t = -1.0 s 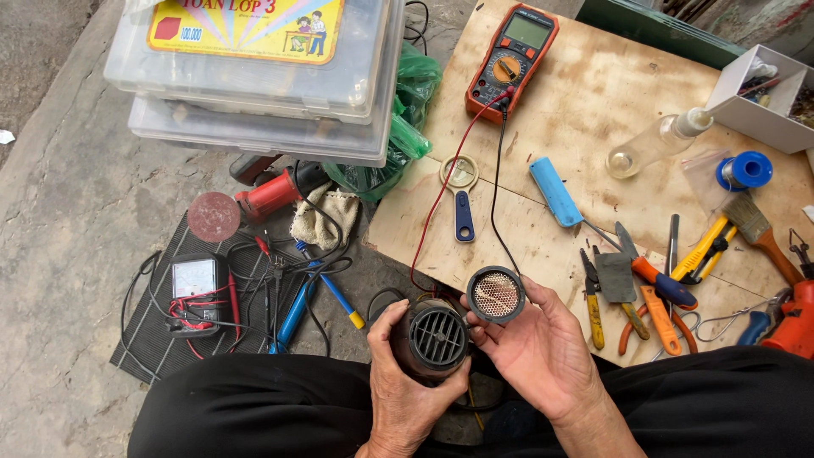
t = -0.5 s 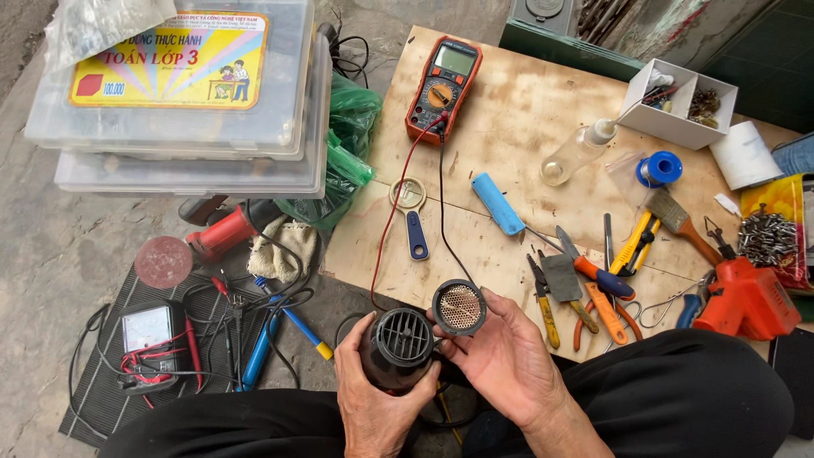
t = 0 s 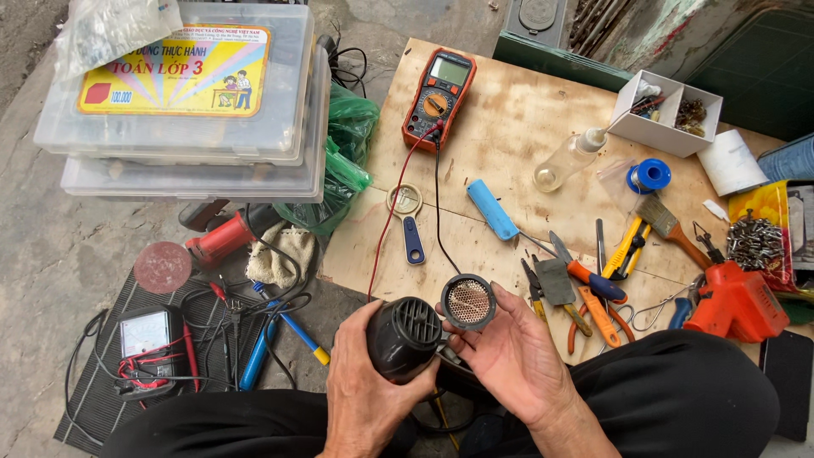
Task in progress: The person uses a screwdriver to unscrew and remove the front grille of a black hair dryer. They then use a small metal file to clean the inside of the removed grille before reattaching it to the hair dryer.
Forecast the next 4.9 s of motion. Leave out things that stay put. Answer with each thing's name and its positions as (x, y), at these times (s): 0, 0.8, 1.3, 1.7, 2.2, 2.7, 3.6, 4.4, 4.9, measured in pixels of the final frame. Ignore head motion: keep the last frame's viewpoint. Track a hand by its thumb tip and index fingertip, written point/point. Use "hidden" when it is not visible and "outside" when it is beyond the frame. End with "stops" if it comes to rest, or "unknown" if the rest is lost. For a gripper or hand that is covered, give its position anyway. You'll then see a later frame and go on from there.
black hair dryer: (402, 341) (407, 339) (399, 337) (398, 332) (394, 329) (394, 327) (380, 317) stops
left hand: (435, 360)/(382, 302) (443, 356)/(393, 296) (449, 347)/(420, 286) (452, 345)/(430, 281) (447, 344)/(433, 279) (449, 344)/(435, 278) (425, 342)/(440, 274) (432, 345)/(443, 278) (431, 346)/(439, 278)
right hand: (494, 290)/(470, 289) (487, 306)/(480, 300) (485, 302)/(476, 295) (479, 301)/(474, 290) (476, 302)/(465, 284) (483, 301)/(469, 285) (489, 293)/(472, 290) (487, 298)/(470, 292) (485, 303)/(469, 292)

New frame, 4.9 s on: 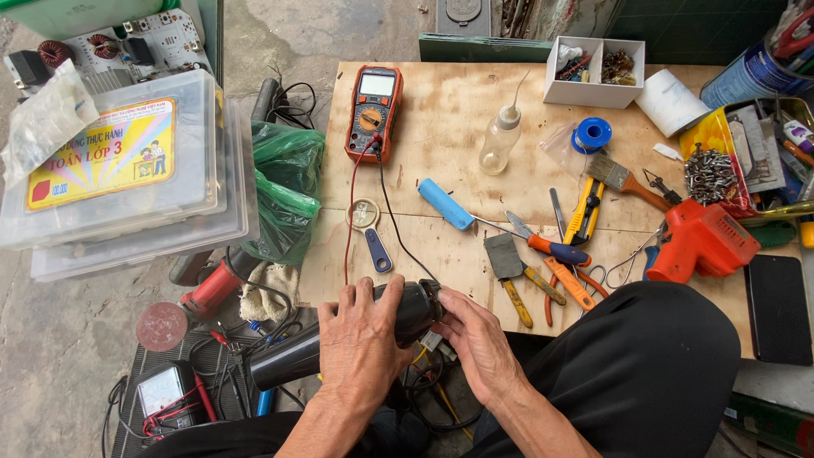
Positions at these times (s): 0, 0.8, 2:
black hair dryer: (351, 333) (348, 350) (342, 351)
round black mesh grille cap: (432, 299) (402, 313) (420, 307)
left hand: (407, 348)/(397, 283) (395, 359)/(365, 295) (400, 361)/(384, 292)
right hand: (443, 297)/(430, 290) (406, 306)/(399, 294) (424, 298)/(410, 299)

